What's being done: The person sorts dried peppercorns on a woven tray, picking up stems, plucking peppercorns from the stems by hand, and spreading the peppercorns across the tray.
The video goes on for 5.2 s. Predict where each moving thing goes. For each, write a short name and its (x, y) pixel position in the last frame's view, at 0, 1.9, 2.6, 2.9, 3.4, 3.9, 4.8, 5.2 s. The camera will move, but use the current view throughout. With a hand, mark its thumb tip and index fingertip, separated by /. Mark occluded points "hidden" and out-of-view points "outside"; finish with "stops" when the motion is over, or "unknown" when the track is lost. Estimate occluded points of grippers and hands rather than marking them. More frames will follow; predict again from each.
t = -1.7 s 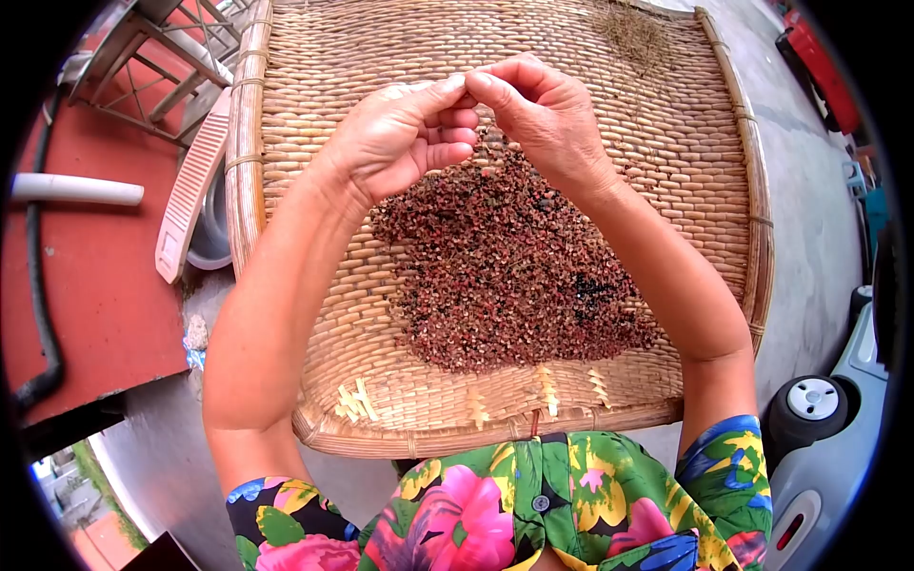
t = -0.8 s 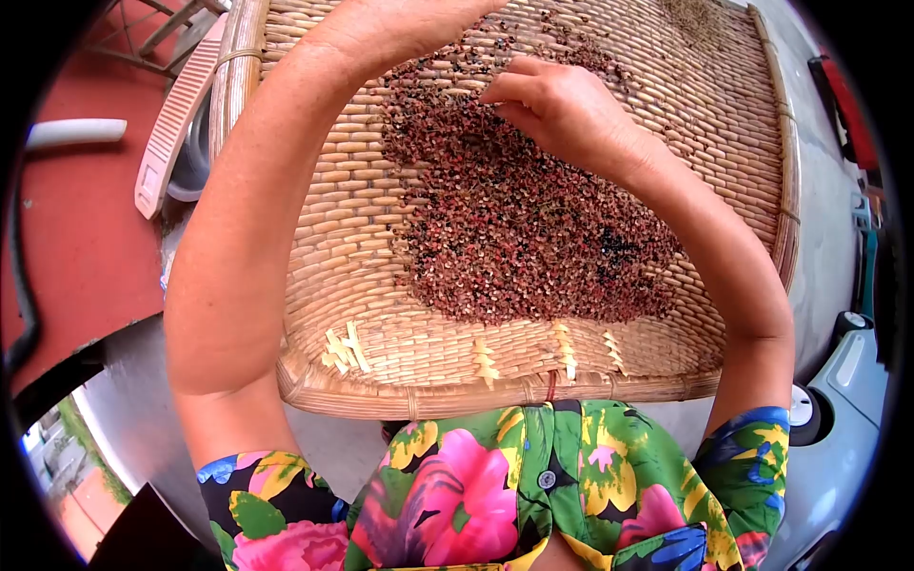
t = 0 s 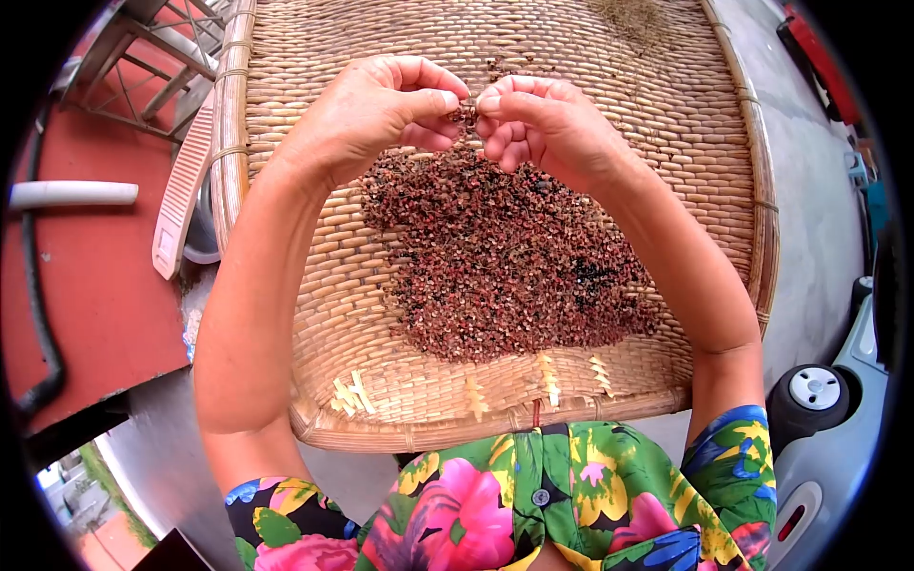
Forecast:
small peppercorn stem: hidden hidden (483, 116) (478, 125) (474, 103) (462, 90) (464, 92) (448, 62)
left hand: (457, 94)/(463, 98) (433, 126)/(425, 123) (440, 124)/(438, 113) (477, 113)/(472, 117) (462, 88)/(459, 101) (446, 72)/(452, 86) (456, 75)/(465, 94) (436, 55)/(455, 87)
right hand: (487, 97)/(483, 115) outside (493, 111)/(489, 111) (483, 110)/(480, 109) (498, 78)/(492, 89) (481, 80)/(479, 93) (479, 80)/(484, 82) (460, 47)/(452, 68)

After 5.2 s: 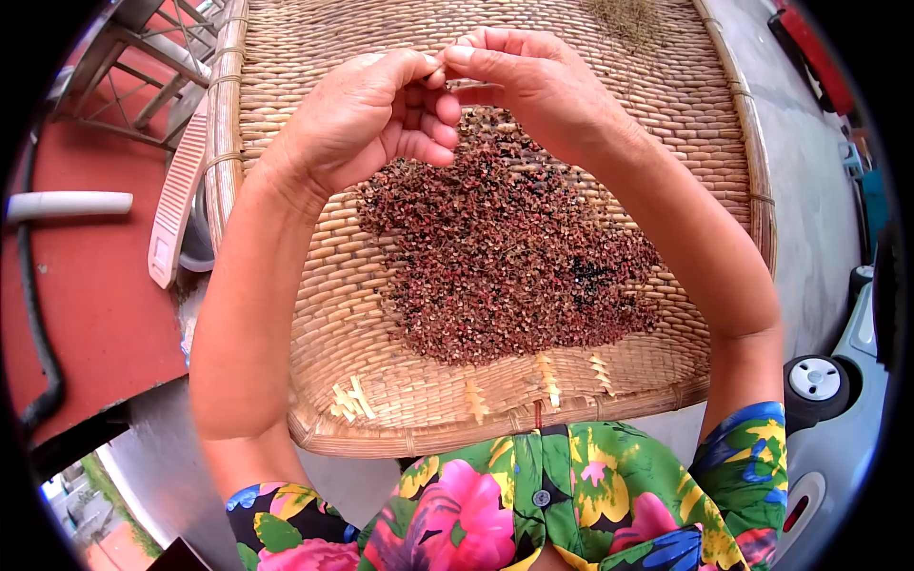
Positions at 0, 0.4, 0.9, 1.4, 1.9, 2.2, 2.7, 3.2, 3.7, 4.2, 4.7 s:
small peppercorn stem: (440, 63) (442, 42) (446, 33) (432, 31) (433, 38) (435, 37) (475, 44) hidden hidden hidden hidden
left hand: (427, 56)/(447, 88) (424, 44)/(460, 55) (422, 35)/(452, 53) (414, 37)/(439, 54) (416, 43)/(452, 47) (421, 37)/(458, 46) (458, 46)/(476, 70) (440, 164)/(438, 119) (489, 264)/(504, 205) (432, 135)/(436, 122) (435, 136)/(433, 122)
right hand: (452, 47)/(444, 69) (459, 42)/(448, 49) (468, 31)/(457, 38) (453, 40)/(451, 40) (448, 41)/(450, 38) (450, 36)/(442, 32) (491, 34)/(477, 38) (675, 72)/(683, 67) (534, 275)/(532, 251) (649, 283)/(642, 278) (524, 242)/(526, 234)

